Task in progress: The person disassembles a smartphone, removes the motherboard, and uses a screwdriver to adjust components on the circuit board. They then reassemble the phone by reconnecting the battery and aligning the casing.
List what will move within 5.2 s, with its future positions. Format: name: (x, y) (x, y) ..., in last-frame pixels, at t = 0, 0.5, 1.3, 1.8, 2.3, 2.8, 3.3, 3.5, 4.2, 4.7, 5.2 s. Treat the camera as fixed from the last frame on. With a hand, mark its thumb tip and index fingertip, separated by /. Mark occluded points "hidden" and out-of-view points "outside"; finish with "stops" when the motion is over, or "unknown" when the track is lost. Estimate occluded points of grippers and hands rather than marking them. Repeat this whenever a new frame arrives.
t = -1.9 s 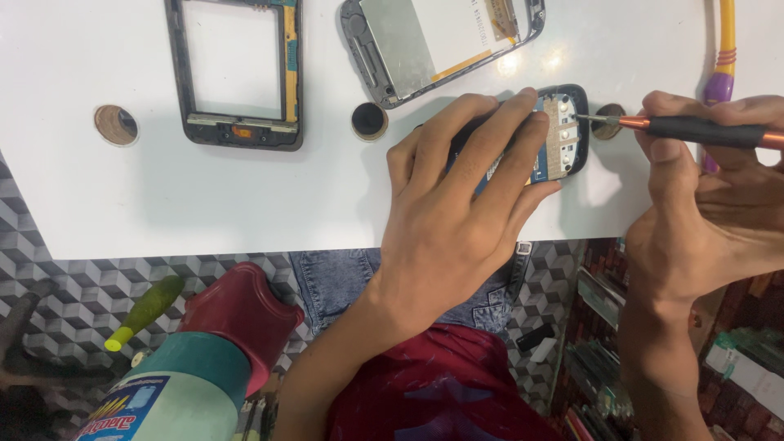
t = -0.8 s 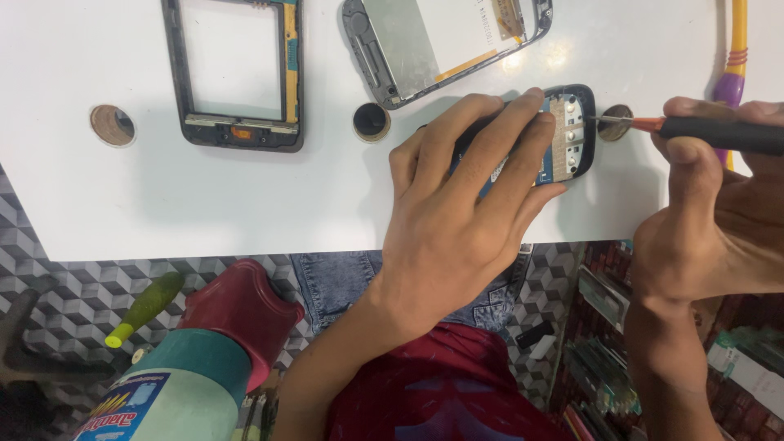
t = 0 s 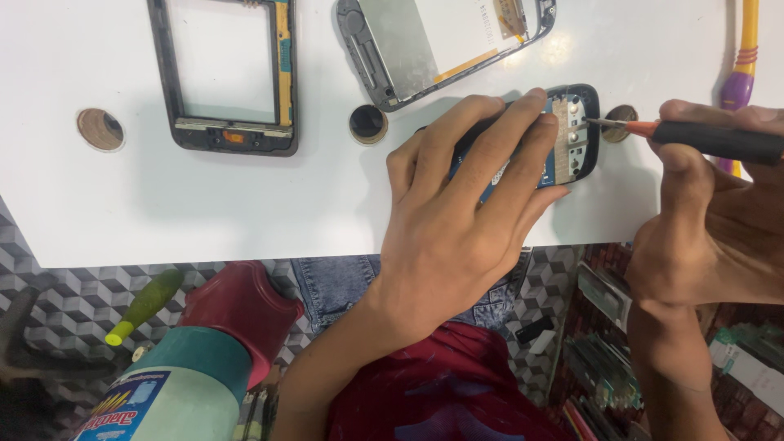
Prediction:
orange and black screwdriver: (725, 141) (716, 126) (713, 106) (742, 67) (739, 93) (708, 113) (717, 118) (713, 116) (718, 112) (722, 96) (724, 106)
phone body with blue circuit board: (512, 146) (511, 146) (509, 140) (507, 138) (504, 152) (500, 154) (497, 147) stops
left hand: (561, 196)/(543, 125) (562, 199)/(541, 127) (564, 191)/(541, 118) (562, 191)/(542, 118) (466, 233)/(445, 162) (443, 225)/(436, 189) (432, 220)/(428, 177) (427, 218)/(406, 165) (429, 207)/(396, 157) (432, 209)/(424, 179) (432, 206)/(425, 179)
right hand: (683, 153)/(714, 128) (658, 146)/(669, 131) (637, 101)/(664, 92) (686, 109)/(675, 83) (692, 133)/(698, 112) (662, 132)/(689, 110) (670, 138)/(707, 113) (666, 127)/(701, 106) (659, 128)/(689, 115) (669, 111)/(695, 93) (684, 129)/(696, 121)

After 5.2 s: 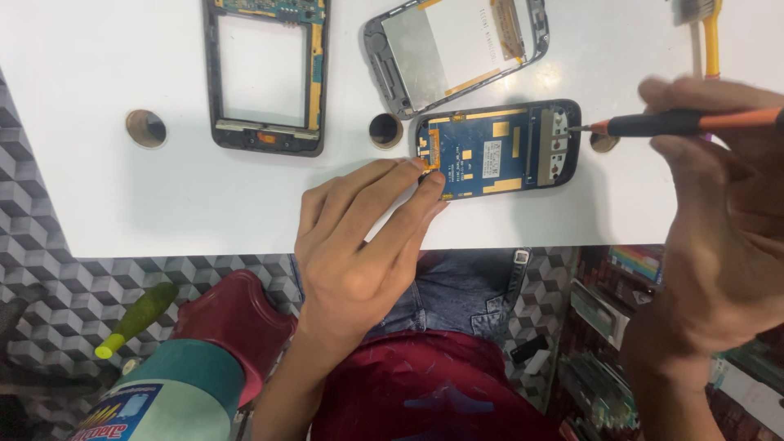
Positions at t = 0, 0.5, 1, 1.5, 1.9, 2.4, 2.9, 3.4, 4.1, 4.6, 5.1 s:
orange and black screwdriver: (686, 123) (691, 123) hidden hidden hidden hidden hidden hidden outside (688, 92) (758, 139)
left hand: (439, 206)/(435, 179) (440, 205)/(432, 178) (461, 230)/(426, 202) (473, 244)/(426, 171) (456, 243)/(442, 214) (459, 239)/(445, 208) (458, 236)/(442, 210) (461, 236)/(440, 212) (473, 253)/(433, 172) (556, 231)/(563, 171) (537, 213)/(559, 192)
right hand: (655, 142)/(664, 135) (671, 137)/(705, 115) outside outside outside outside outside outside outside (696, 101)/(773, 33) (770, 164)/outside

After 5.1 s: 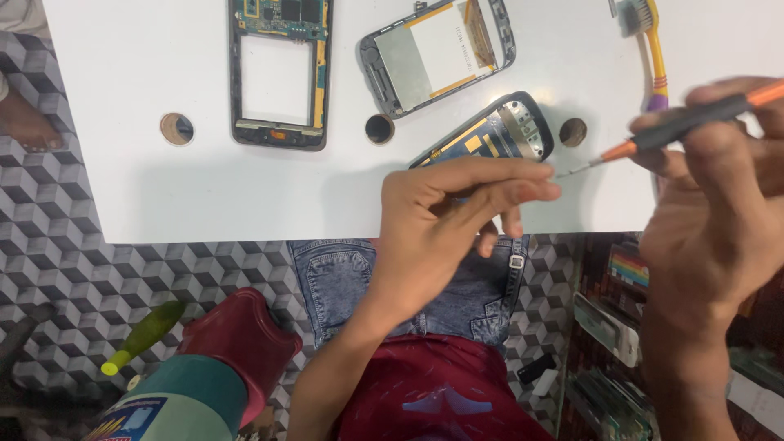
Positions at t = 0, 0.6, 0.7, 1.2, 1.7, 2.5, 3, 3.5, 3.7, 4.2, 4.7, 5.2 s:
orange and black screwdriver: (692, 120) (672, 351) (671, 359) (690, 348) (712, 375) (711, 374) (699, 332) (712, 247) (707, 201) (663, 129) (648, 126) (630, 131)
left hand: (515, 194)/(532, 174) (487, 285)/(484, 274) (491, 290)/(486, 281) (520, 280)/(524, 274) (538, 276)/(549, 276) (561, 271)/(569, 258) (549, 254)/(561, 233) (572, 259)/(569, 184) (550, 244)/(534, 165) (491, 203)/(475, 152) stops
right hand: (703, 140)/(711, 112) (664, 330)/(673, 294) (664, 336)/(677, 296) (653, 306)/(618, 344) (660, 312)/(625, 341) (703, 344)/(665, 312) (706, 308)/(702, 277) (712, 245)/(727, 221) (713, 211)/(714, 198) (640, 120)/(675, 113) (617, 118)/(706, 113) (591, 127)/(736, 120)

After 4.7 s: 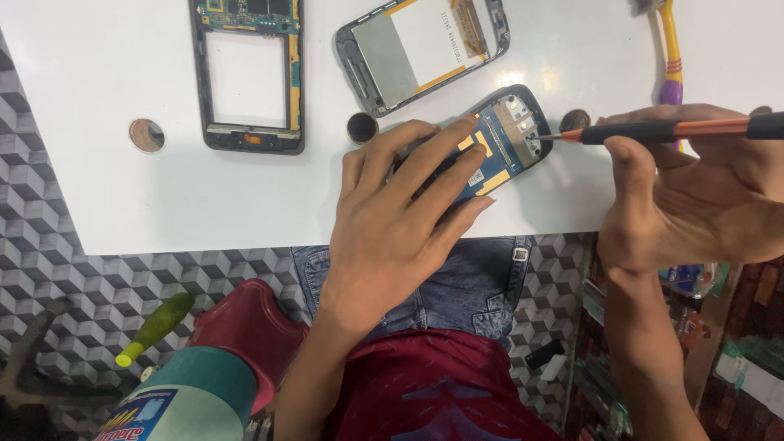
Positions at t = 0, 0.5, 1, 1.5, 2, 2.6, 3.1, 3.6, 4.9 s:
orange and black screwdriver: (664, 130) (644, 138) (646, 144) (652, 99) (646, 91) (645, 93) (650, 93) (661, 94) (642, 181)
left hand: (486, 208)/(470, 158) (486, 208)/(471, 158) (488, 207)/(475, 158) (486, 206)/(473, 158) (487, 205)/(475, 156) (496, 208)/(493, 150) (545, 207)/(522, 139) (521, 184)/(519, 135) (523, 179)/(515, 124)
right hand: (630, 119)/(732, 119) (600, 129)/(769, 132) (605, 133)/(735, 138) (641, 98)/(668, 85) (633, 101)/(705, 70) (632, 111)/(711, 75) (636, 107)/(710, 78) (651, 104)/(694, 86) (611, 174)/(706, 166)

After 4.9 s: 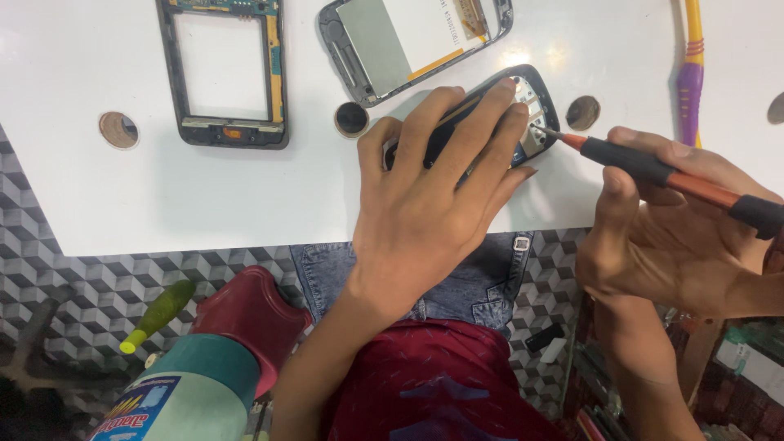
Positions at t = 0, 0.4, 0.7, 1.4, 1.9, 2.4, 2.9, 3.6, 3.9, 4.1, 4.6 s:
orange and black screwdriver: (655, 172) (661, 166) (656, 153) (621, 136) (634, 133) (652, 110) (635, 123) (624, 125) (592, 142) (621, 146) (645, 139)
right hand: (620, 164)/(728, 156) (628, 158)/(724, 149) (607, 143)/(666, 112) (590, 134)/(635, 111) (618, 145)/(646, 121) (624, 99)/(630, 109) (608, 127)/(649, 118) (604, 147)/(667, 125) (595, 150)/(670, 125) (591, 136)/(674, 83) (588, 142)/(655, 106)

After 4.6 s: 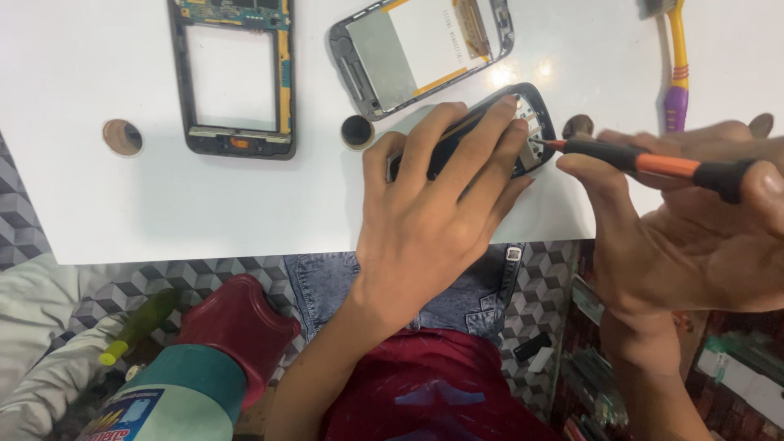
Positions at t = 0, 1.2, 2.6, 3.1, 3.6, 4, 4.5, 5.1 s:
orange and black screwdriver: (637, 160) (613, 167) (741, 74) (672, 77) (656, 79) (642, 80) stops
phone body with blue circuit board: (474, 143) (476, 153) (464, 168) (462, 178) (458, 187) stops
phone front cover with screen: (420, 48) (420, 48) (420, 48) (420, 48) (444, 122) (468, 197) (541, 231) (461, 148)
left hand: (517, 182)/(504, 136) (520, 209)/(487, 95) (425, 234)/(411, 189) (421, 237)/(390, 170) (425, 253)/(333, 159) (388, 279)/(359, 173) (499, 348)/(470, 218) (434, 241)/(391, 144)
right hand: (584, 162)/(646, 132) (587, 159)/(655, 140) (609, 99)/(630, 69) (515, 128)/(545, 53) unknown

